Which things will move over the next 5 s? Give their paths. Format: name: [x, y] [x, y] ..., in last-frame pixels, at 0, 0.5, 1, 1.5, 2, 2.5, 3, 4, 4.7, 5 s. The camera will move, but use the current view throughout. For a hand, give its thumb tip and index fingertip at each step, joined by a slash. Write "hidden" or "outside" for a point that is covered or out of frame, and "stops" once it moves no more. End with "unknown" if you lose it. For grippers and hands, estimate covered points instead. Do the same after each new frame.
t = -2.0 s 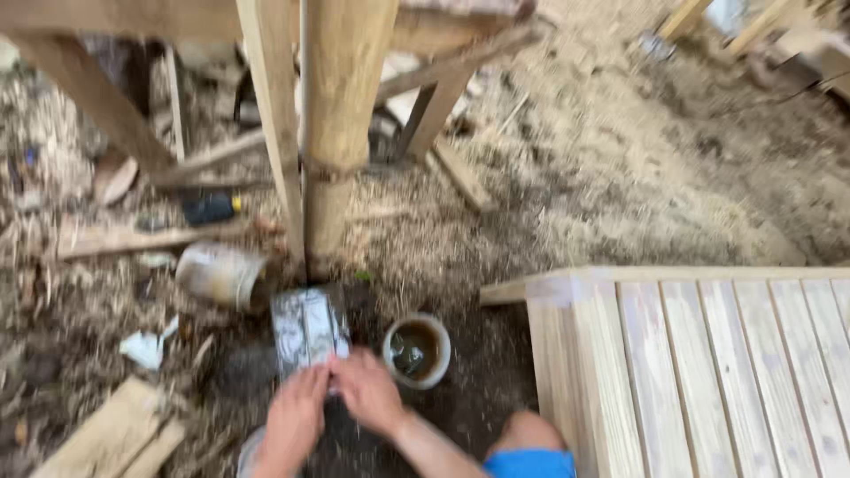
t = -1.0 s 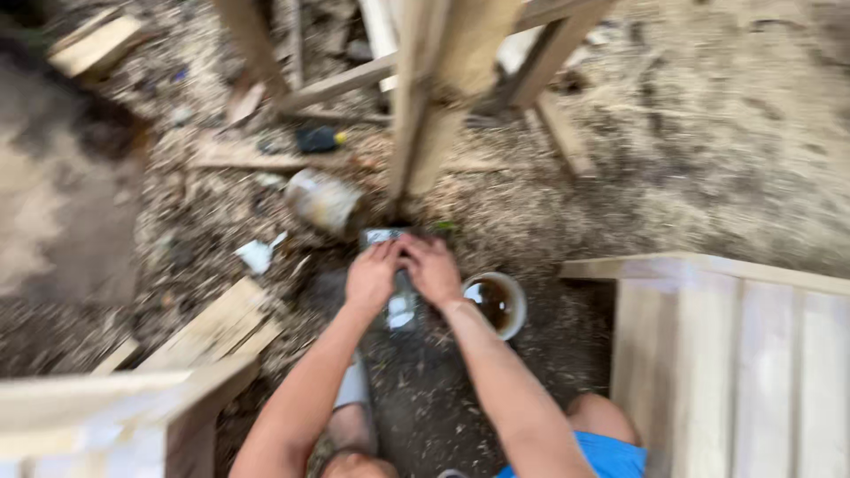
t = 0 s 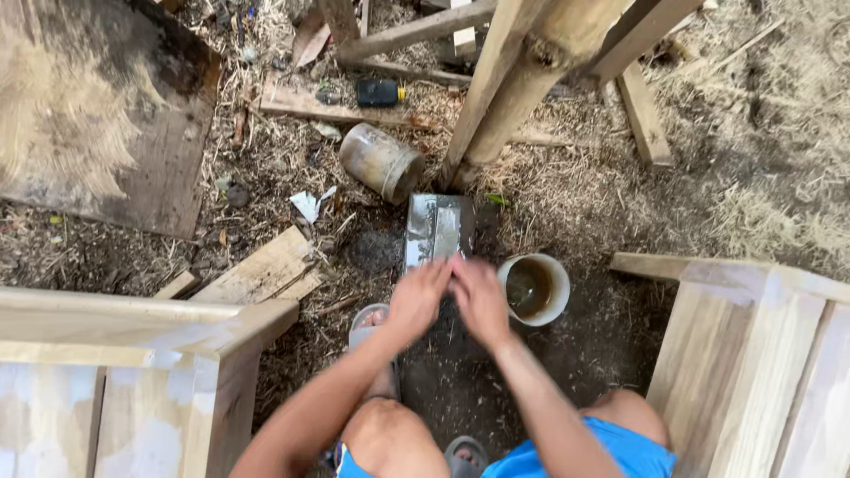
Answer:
left hand: [436, 271]/[447, 246] [435, 293]/[446, 268] [432, 283]/[447, 265] [435, 259]/[447, 240] [441, 263]/[452, 246] [442, 269]/[445, 251] [431, 276]/[438, 260] [440, 281]/[442, 262] [437, 249]/[445, 233] [443, 260]/[448, 246]
right hand: [452, 269]/[452, 243] [448, 292]/[448, 266] [451, 282]/[449, 261] [451, 260]/[452, 238] [457, 259]/[458, 238] [451, 269]/[454, 246] [446, 276]/[446, 256] [446, 284]/[447, 258] [457, 242]/[454, 220] [452, 260]/[450, 237]

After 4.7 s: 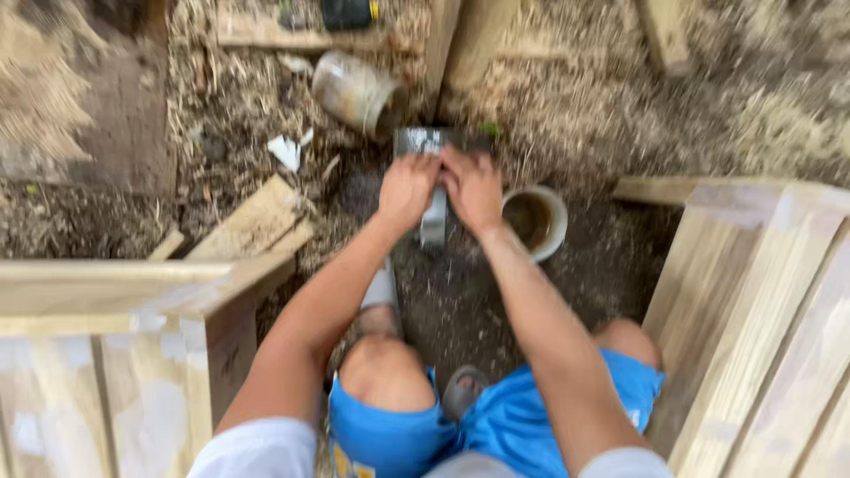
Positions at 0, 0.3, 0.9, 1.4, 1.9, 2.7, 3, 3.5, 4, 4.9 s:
black sharpening jig with planer blades: hidden hidden [526, 155] [536, 216] [548, 243] [541, 234] [554, 221] [549, 226] stops
left hand: [425, 209]/[432, 192] [430, 220]/[434, 204] [518, 143]/[523, 137] [538, 226]/[533, 196] [558, 243]/[546, 228] [546, 237]/[528, 226] [563, 203]/[538, 207] [570, 186]/[538, 209] [572, 191]/[546, 210] [581, 194]/[546, 217]
right hand: [445, 200]/[439, 177] [440, 219]/[436, 195] [559, 182]/[547, 159] [543, 232]/[535, 211] [585, 231]/[545, 223] [560, 219]/[536, 221] [551, 229]/[541, 218] [531, 231]/[541, 225] [534, 229]/[541, 221] [540, 228]/[549, 218]

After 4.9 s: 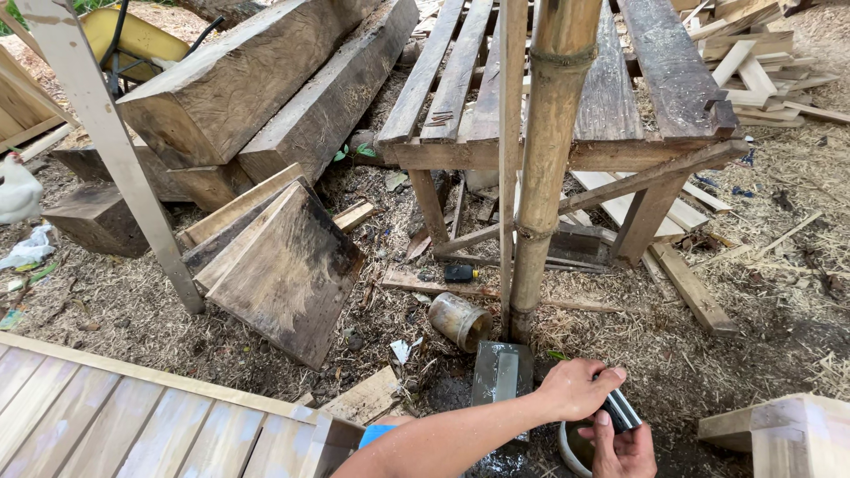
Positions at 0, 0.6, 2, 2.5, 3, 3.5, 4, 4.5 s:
left hand: [623, 370]/[603, 395] [623, 373]/[597, 396] [630, 373]/[602, 388] [625, 373]/[602, 391] [623, 380]/[600, 392] [629, 385]/[599, 398] [629, 389]/[597, 401] [629, 393]/[597, 401]
right hand: [606, 413]/[615, 407] [603, 413]/[611, 409] [600, 413]/[607, 406] [595, 416]/[601, 408] [593, 421]/[600, 407] [595, 424]/[604, 412] [595, 423]/[600, 413] [590, 424]/[593, 411]

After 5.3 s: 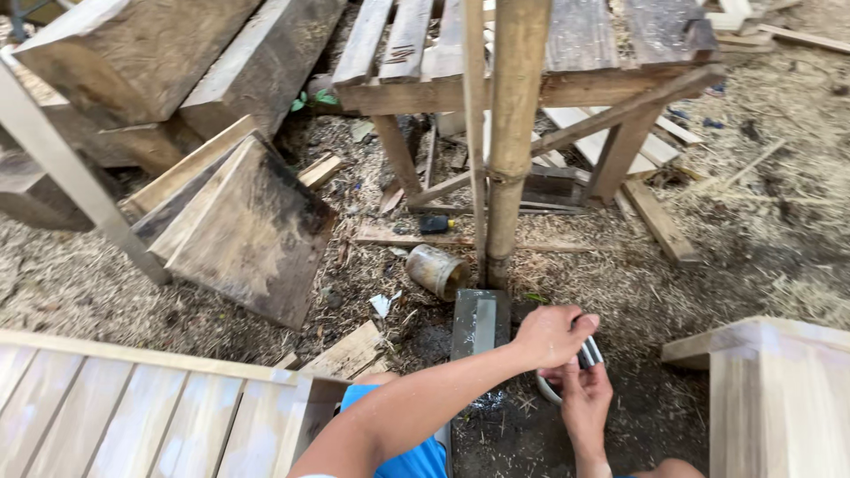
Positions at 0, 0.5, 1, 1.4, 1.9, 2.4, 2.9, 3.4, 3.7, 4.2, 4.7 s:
left hand: [599, 320]/[577, 334] [601, 352]/[590, 344] [603, 348]/[587, 339] [601, 348]/[581, 339] [597, 328]/[574, 329] [599, 319]/[572, 329] [581, 320]/[575, 330] stops
right hand: [573, 357]/[572, 348] [636, 345]/[601, 343] [614, 344]/[599, 342] [619, 344]/[590, 350] [600, 348]/[584, 342] [576, 352]/[588, 340] [565, 362]/[577, 347] [567, 365]/[586, 351] [571, 364]/[584, 351] stops

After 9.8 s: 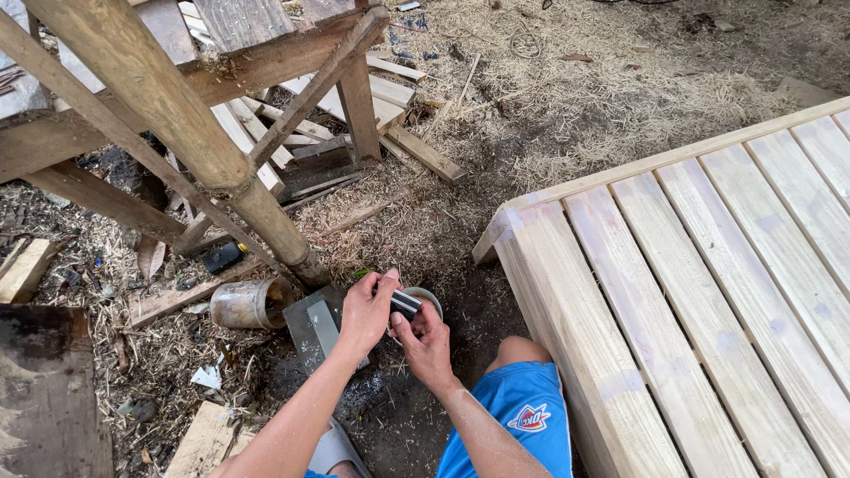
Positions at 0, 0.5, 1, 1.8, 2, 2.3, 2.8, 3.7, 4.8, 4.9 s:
black sharpening jig with planer blades: [401, 303] [402, 301] [309, 295] [321, 349] [317, 354] [320, 363] [330, 365] [324, 356] [313, 349] [309, 321]
left hand: [393, 273]/[393, 291] [391, 277]/[394, 285] [324, 296]/[310, 295] [328, 365]/[311, 339] [325, 362]/[314, 342] [322, 379]/[309, 358] [330, 390]/[316, 369] [324, 366]/[315, 354] [314, 368]/[309, 352] [309, 344]/[302, 330]
right hand: [396, 315]/[398, 301] [398, 316]/[399, 300] [432, 284]/[421, 286] [360, 312]/[356, 319] [320, 348]/[314, 335] [329, 371]/[323, 352] [338, 380]/[337, 357] [317, 363]/[320, 339] [312, 362]/[316, 340] [309, 342]/[314, 320]

